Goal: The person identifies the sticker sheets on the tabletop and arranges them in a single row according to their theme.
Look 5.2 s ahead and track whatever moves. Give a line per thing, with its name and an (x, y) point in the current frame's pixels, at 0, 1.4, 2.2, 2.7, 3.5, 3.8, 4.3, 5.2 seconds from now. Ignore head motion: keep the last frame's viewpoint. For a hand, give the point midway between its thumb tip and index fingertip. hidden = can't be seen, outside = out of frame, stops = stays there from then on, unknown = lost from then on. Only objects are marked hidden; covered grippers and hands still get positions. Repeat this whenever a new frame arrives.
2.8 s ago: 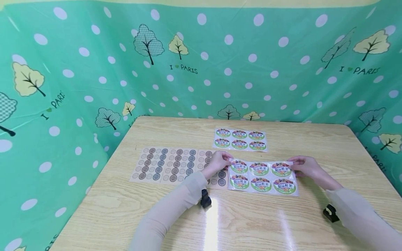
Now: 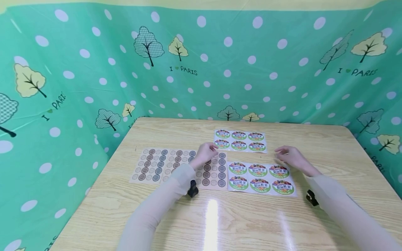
left hand: (216, 151) (212, 143) (213, 143) (213, 144) (213, 145) (214, 145) (214, 145) (213, 138)
right hand: (276, 154) (264, 140) (262, 136) (261, 136) (260, 137) (261, 138) (261, 138) (265, 137)

